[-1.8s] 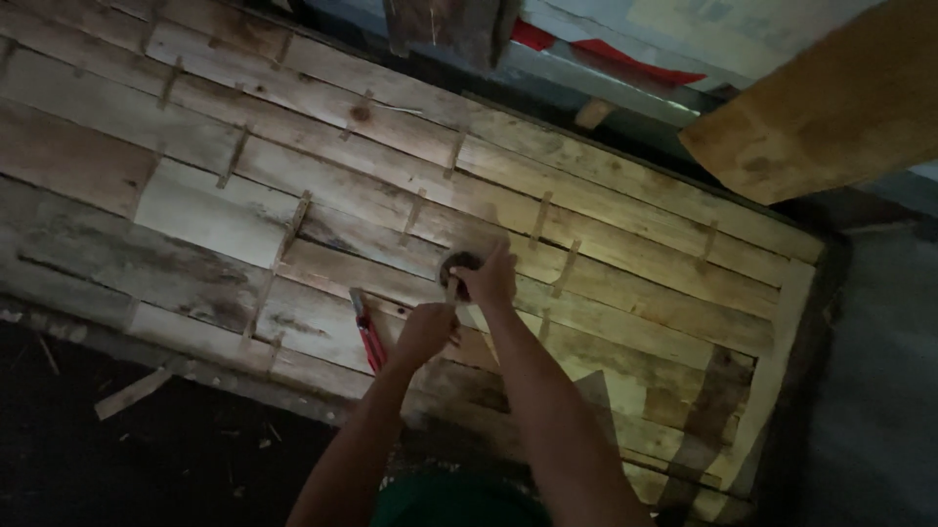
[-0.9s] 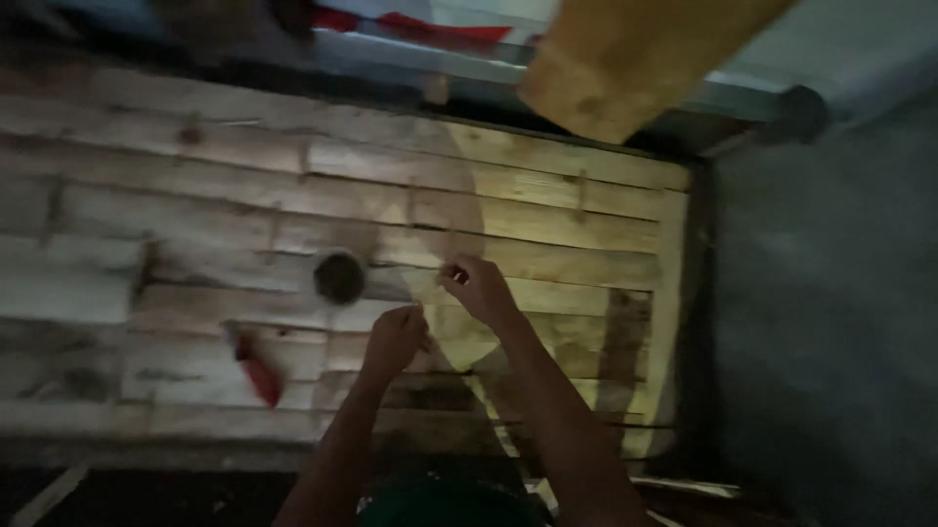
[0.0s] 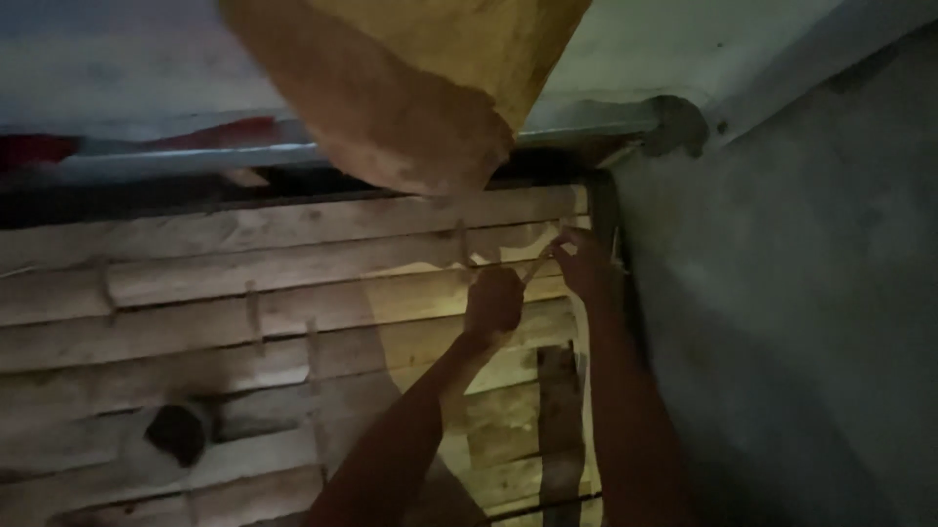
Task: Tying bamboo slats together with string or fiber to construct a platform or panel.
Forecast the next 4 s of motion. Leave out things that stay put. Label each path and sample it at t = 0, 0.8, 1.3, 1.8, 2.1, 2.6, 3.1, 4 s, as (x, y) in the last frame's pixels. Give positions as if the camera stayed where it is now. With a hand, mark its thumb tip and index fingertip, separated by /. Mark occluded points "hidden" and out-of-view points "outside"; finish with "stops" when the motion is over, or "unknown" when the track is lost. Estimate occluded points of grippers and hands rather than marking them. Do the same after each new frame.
thin brown binding strip: (536, 265) (546, 255) (550, 248) (550, 246) (550, 245) hidden hidden hidden
left hand: (522, 289)/(511, 289) (532, 271)/(527, 257) (541, 263)/(532, 251) (540, 259)/(533, 247) (538, 254)/(533, 240) (565, 215)/(561, 223) (567, 228)/(556, 226) (573, 219)/(564, 208)
right hand: (549, 245)/(554, 245) (565, 242)/(565, 238) (563, 238)/(563, 219) (570, 238)/(572, 234) (575, 233)/(562, 229) (566, 269)/(574, 260) (582, 244)/(587, 240) (583, 241)/(585, 236)

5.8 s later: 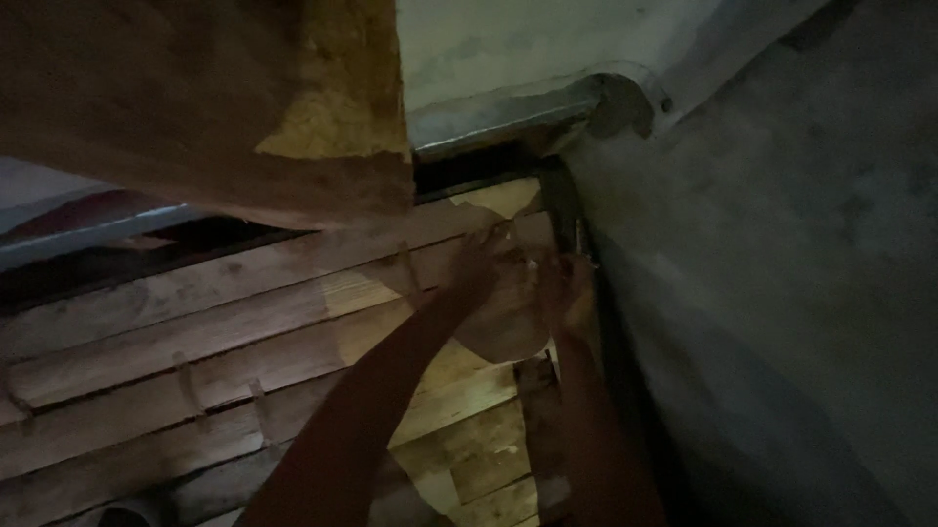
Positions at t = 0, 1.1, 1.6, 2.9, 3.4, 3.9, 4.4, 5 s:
thin brown binding strip: (513, 255) (514, 256) (513, 257) (514, 262) (512, 264) (517, 263) (532, 270) (536, 263)
left hand: (507, 266)/(518, 237) (501, 260)/(512, 239) (501, 265)/(513, 239) (525, 252)/(509, 222) (524, 282)/(528, 248) (503, 273)/(518, 251) (539, 266)/(524, 236) (524, 256)/(515, 259)
right hand: (549, 273)/(553, 274) (564, 258)/(553, 258) (555, 265)/(556, 266) (551, 270)/(556, 273) (557, 267)/(558, 274) (559, 262)/(564, 259) (563, 262)/(560, 258) (554, 256)/(550, 251)

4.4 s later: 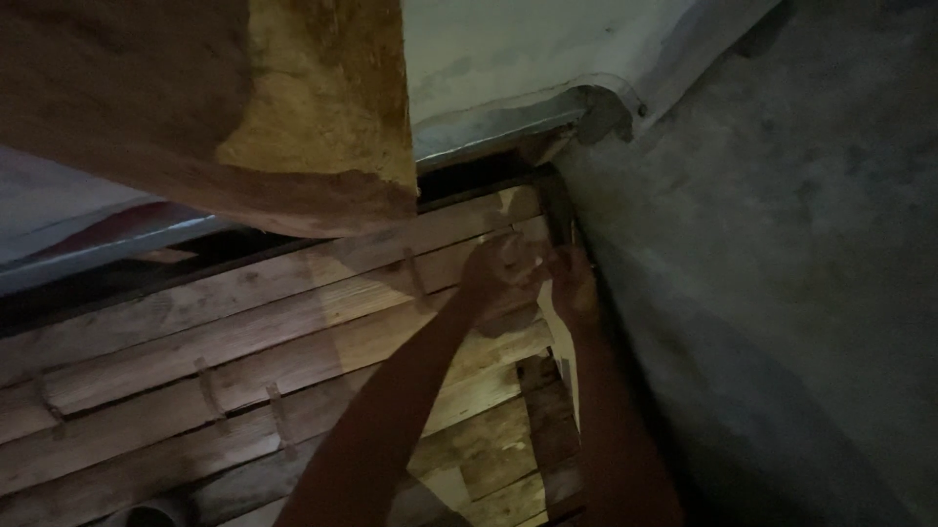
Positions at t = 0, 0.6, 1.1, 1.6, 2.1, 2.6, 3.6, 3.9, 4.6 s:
thin brown binding strip: (528, 266) (532, 260) (530, 264) (530, 255) (526, 240) (524, 238) (516, 247) (521, 240) (518, 237)
left hand: (534, 262)/(518, 234) (519, 254)/(512, 258) (518, 251)/(508, 258) (513, 278)/(513, 274) (520, 264)/(513, 262) (519, 257)/(511, 231) (517, 250)/(502, 253) (518, 253)/(510, 264) (516, 243)/(510, 262)
right hand: (557, 256)/(555, 253) (547, 251)/(544, 247) (543, 248)/(541, 250) (546, 227)/(545, 223) (530, 223)/(534, 216) (527, 220)/(548, 205) (516, 251)/(520, 214) (523, 237)/(520, 235) (520, 219)/(527, 204)

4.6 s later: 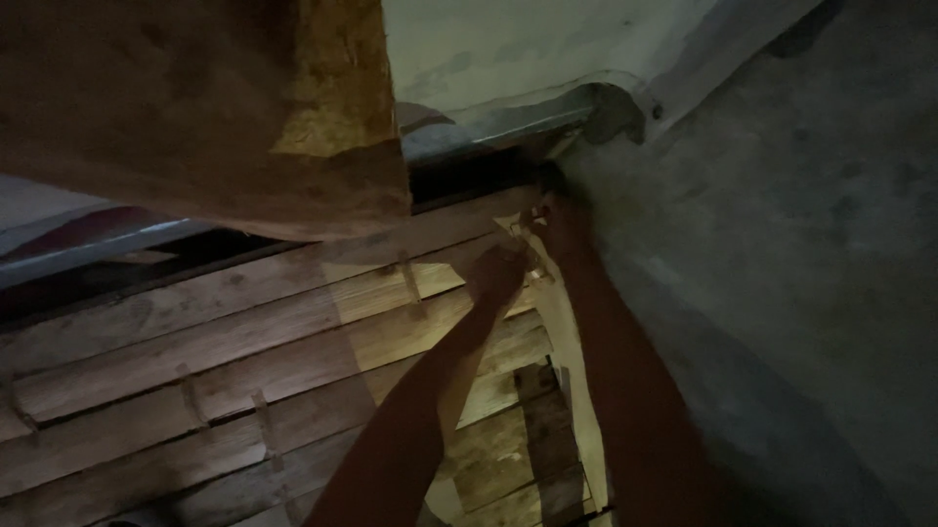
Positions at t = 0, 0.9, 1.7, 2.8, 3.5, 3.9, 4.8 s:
thin brown binding strip: (528, 242) (529, 248) hidden hidden (534, 263) (533, 266) (529, 218)
left hand: (526, 249)/(519, 267) (529, 250)/(534, 265) (544, 306)/(539, 280) (541, 294)/(537, 273) (530, 269)/(512, 271) (522, 271)/(511, 272) (510, 210)/(501, 220)
right hand: (530, 223)/(538, 208) (519, 223)/(538, 184) (544, 230)/(547, 224) (545, 241)/(543, 209) (545, 266)/(549, 251) (548, 265)/(550, 258) (551, 220)/(564, 239)

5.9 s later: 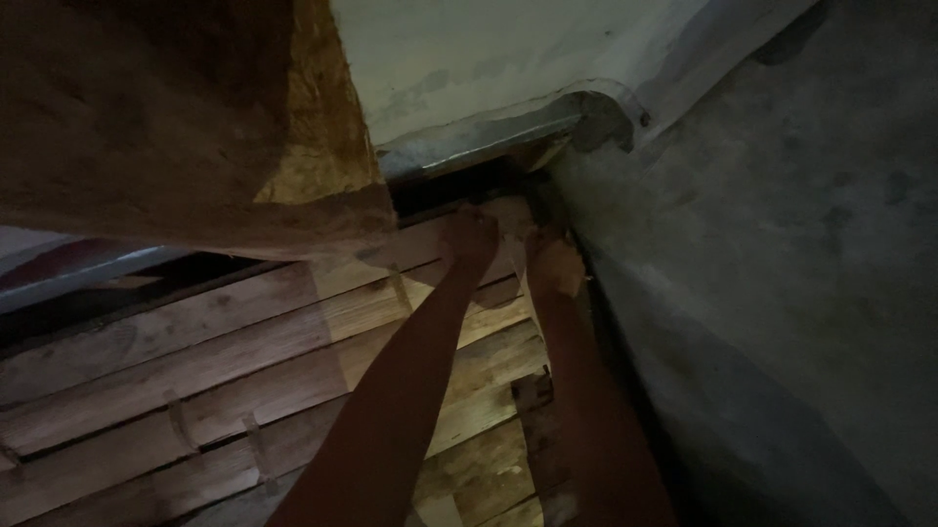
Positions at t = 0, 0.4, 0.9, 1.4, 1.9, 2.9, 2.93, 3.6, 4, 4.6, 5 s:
thin brown binding strip: (510, 231) (511, 231) (504, 226) (505, 235) (504, 232) (502, 224) (504, 227) (425, 383) (384, 450) (338, 514) outside
left hand: (490, 217)/(482, 218) (487, 216)/(480, 217) (485, 215)/(476, 216) (486, 214)/(473, 217) (490, 215)/(477, 219) (501, 232)/(492, 232) (503, 235)/(495, 234) (434, 378)/(428, 365) (396, 449)/(396, 448) (319, 499)/(332, 482) outside
right hand: (534, 238)/(549, 255) (532, 232)/(547, 248) (512, 263)/(536, 241) (514, 261)/(529, 226) (503, 266)/(520, 230) (488, 263)/(515, 226) (487, 264)/(513, 229) (486, 271)/(515, 226) (499, 287)/(526, 249) (244, 496)/(237, 475) outside

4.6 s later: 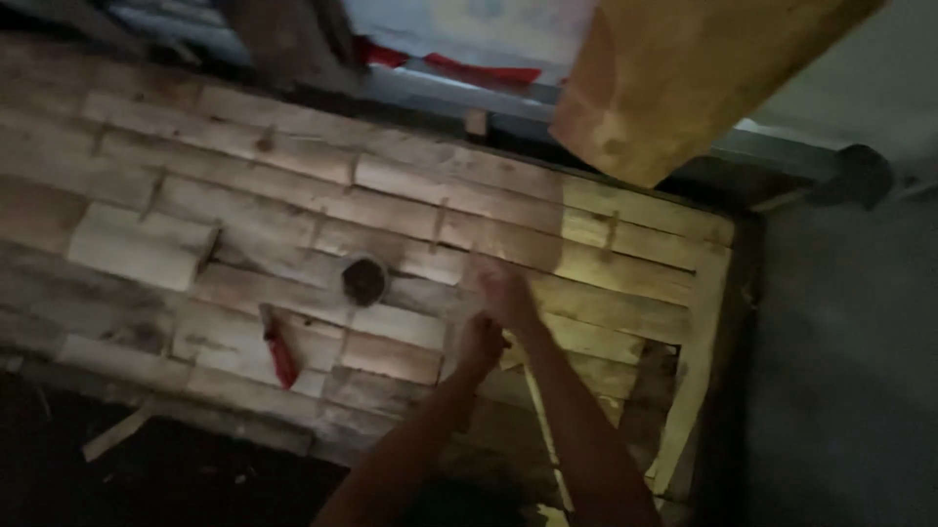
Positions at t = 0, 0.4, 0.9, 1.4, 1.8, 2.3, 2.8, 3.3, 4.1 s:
small clear cup with dark contents: (363, 281) (358, 280) (389, 266) (540, 282) stops
thin brown binding strip: (503, 341) (457, 338) (479, 332) (503, 326) (577, 266) (650, 261) (657, 264) stops
left hand: (501, 320)/(507, 320) (460, 336)/(460, 336) (478, 354)/(468, 351) (504, 316)/(509, 308) (573, 260)/(578, 246) (645, 261)/(646, 262) (649, 263)/(657, 273) (648, 262)/(654, 269) (645, 260)/(654, 261)
right hand: (483, 276)/(482, 262) (377, 285)/(388, 271) (418, 272)/(424, 266) (566, 297)/(583, 293) (537, 304)/(553, 274) (695, 259)/(726, 242) (707, 243)/(739, 229) (713, 251)/(748, 243) (714, 250)/(729, 245)

